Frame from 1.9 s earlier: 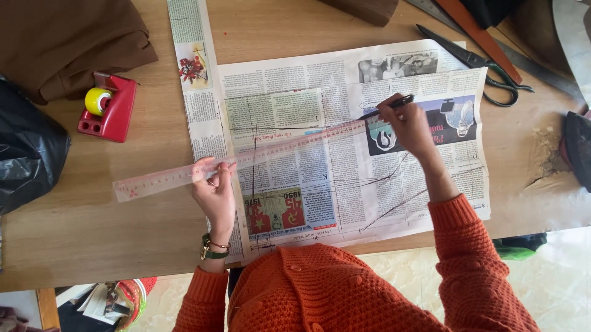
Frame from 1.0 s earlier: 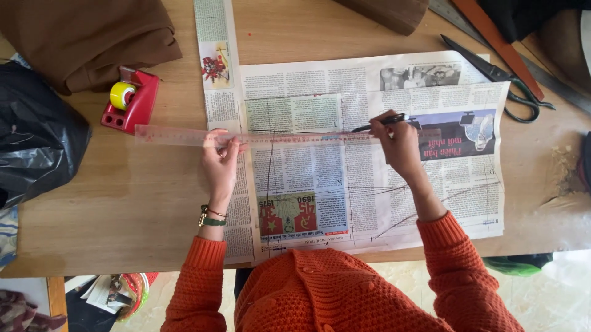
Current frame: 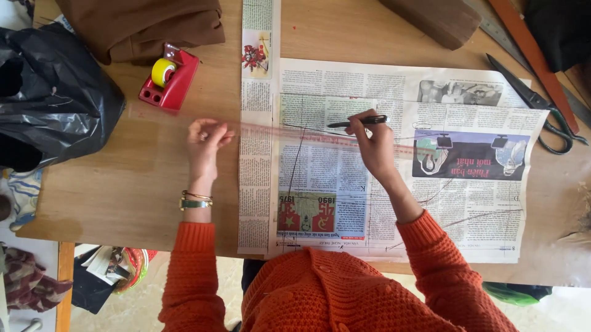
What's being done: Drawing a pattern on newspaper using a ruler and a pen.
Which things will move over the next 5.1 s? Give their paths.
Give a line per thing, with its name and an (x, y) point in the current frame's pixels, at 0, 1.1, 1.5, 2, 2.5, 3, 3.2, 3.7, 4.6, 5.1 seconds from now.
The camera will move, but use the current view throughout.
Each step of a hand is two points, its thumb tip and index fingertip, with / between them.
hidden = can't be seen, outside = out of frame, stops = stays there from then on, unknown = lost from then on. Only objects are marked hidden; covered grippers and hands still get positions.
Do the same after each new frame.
clear ruler with red markings: (272, 132) (272, 131) (270, 130) (307, 202) (343, 153) (224, 164) (172, 192) (243, 211) (241, 217) (238, 220)
black pen: (358, 122) (270, 112) (403, 143) (395, 219) (393, 244) (297, 263) (295, 267) (342, 215) (328, 126) (295, 139)
left hand: (224, 124)/(214, 122) (222, 117)/(213, 117) (222, 116)/(212, 115) (253, 194)/(248, 191) (264, 176)/(257, 153) (288, 254)/(293, 234) (204, 234)/(222, 231) (242, 242)/(234, 218) (240, 231)/(233, 208) (236, 234)/(232, 210)
right hand: (351, 120)/(349, 122) (259, 116)/(260, 114) (400, 148)/(399, 141) (365, 224)/(367, 204) (377, 240)/(385, 228) (286, 257)/(292, 237) (288, 259)/(286, 242) (346, 208)/(327, 207) (329, 122)/(325, 119) (297, 137)/(289, 130)

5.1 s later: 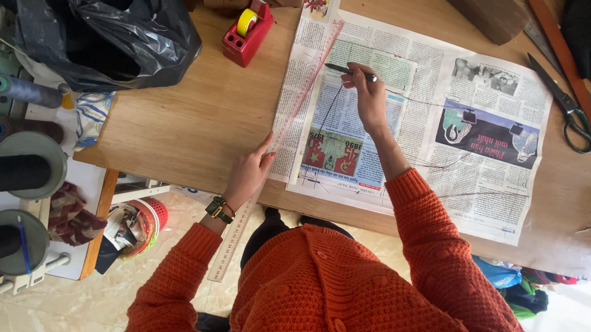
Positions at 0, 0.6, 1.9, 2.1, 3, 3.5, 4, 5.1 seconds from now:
black pen: (352, 72) (346, 69) (345, 68) (344, 67) (326, 95) (321, 104) (307, 135) (306, 134)
right hand: (357, 68)/(347, 64) (351, 66)/(343, 61) (347, 65)/(342, 59) (347, 64)/(341, 59) (327, 91)/(319, 94) (318, 102)/(312, 105) (304, 132)/(302, 134) (301, 132)/(299, 136)

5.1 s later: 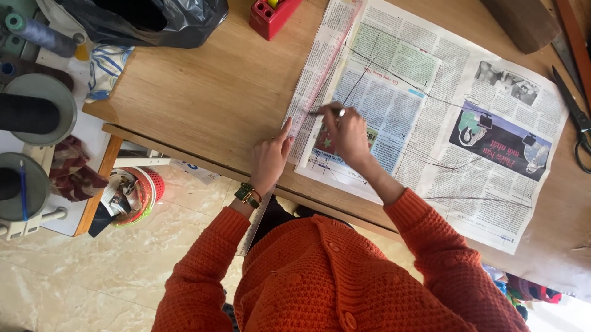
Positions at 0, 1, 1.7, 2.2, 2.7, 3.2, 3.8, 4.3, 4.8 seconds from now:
clear ruler with red markings: (295, 122) (294, 120) (295, 108) (231, 114) (276, 158) (287, 162) (284, 159) (348, 152) (348, 134)
black pen: (327, 113) (310, 152) (425, 193) (359, 220) (351, 237) (345, 238) (341, 233) (424, 190) (429, 173)
left hand: (292, 140)/(292, 119) (292, 140)/(292, 118) (289, 124)/(283, 95) (300, 169)/(295, 164) (276, 162)/(280, 163) (284, 161)/(284, 155) (284, 165)/(286, 164) (298, 161)/(302, 153) (317, 152)/(315, 122)
right hand: (323, 110)/(319, 114) (301, 153)/(300, 152) (424, 184)/(420, 171) (311, 214)/(333, 192) (319, 226)/(331, 213) (317, 227)/(327, 213) (314, 223)/(324, 210) (388, 178)/(393, 163) (392, 161)/(407, 147)

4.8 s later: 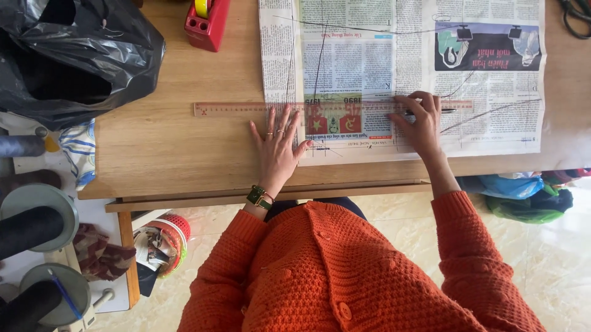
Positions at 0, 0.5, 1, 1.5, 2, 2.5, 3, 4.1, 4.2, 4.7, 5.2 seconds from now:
clear ruler with red markings: (334, 109) (334, 106) (333, 105) (334, 105) (335, 108) (335, 144) (330, 151) (334, 155) (333, 156) (325, 165) (298, 189)
black pen: (429, 112) (429, 112) (333, 90) (321, 88) (405, 105) (403, 151) (401, 161) (392, 181) (390, 181) (385, 189) (347, 219)
left hand: (312, 140)/(298, 112) (312, 139)/(298, 109) (311, 139)/(297, 109) (312, 139)/(298, 108) (309, 138)/(298, 110) (279, 156)/(272, 134) (291, 161)/(284, 138) (279, 157)/(283, 133) (279, 157)/(283, 132) (280, 157)/(279, 136) (271, 156)/(273, 143)
right hand: (388, 115)/(397, 95) (390, 110)/(399, 96) (338, 78)/(329, 88) (312, 80)/(319, 86) (371, 120)/(377, 97) (366, 153)/(366, 147) (360, 170)/(370, 155) (344, 168)/(364, 160) (344, 167)/(364, 160) (331, 179)/(354, 172) (311, 203)/(323, 203)

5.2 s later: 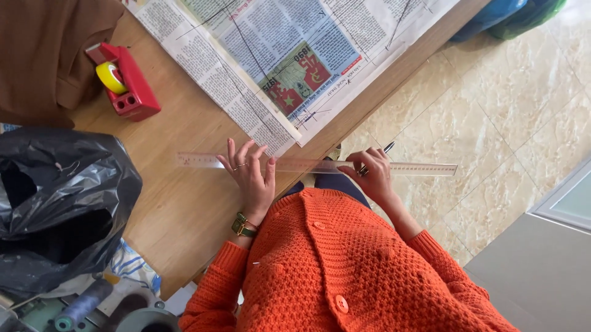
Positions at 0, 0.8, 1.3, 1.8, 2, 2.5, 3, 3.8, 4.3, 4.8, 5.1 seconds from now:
clear ruler with red markings: (317, 166) (319, 160) (324, 150) (321, 150) (321, 150) (325, 126) (323, 118) stops
black pen: (377, 158) (377, 151) (379, 137) (381, 138) (381, 137) (394, 111) (384, 105) (381, 105) stops
left hand: (274, 158)/(267, 146) (272, 154)/(271, 152) (274, 153)/(268, 144) (274, 154)/(269, 145) (273, 153)/(269, 145) (273, 151)/(265, 134) stops
right hand: (337, 169)/(347, 160) (336, 159)/(346, 154) (336, 160)/(344, 143) (334, 159)/(341, 143) (334, 158)/(341, 142) (338, 134)/(342, 113) (336, 125)/(339, 105) (333, 119)/(339, 100) stops

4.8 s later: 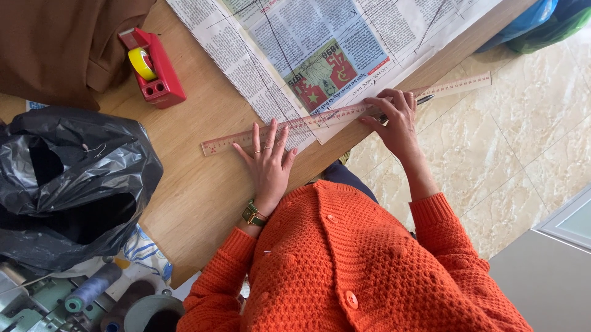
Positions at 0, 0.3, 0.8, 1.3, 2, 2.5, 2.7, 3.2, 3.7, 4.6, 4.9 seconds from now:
black pen: (406, 107) (407, 107) (407, 107) (407, 108) (407, 107) (407, 107) (407, 107) (405, 110) (327, 142) (345, 143) (356, 141)
right hand: (358, 119)/(366, 100) (359, 120)/(366, 100) (359, 120)/(366, 101) (358, 120)/(367, 102) (358, 121)/(368, 104) (358, 122)/(368, 104) (358, 122)/(368, 104) (361, 117)/(366, 102) (338, 150)/(322, 141) (337, 147)/(342, 146) (347, 142)/(352, 143)

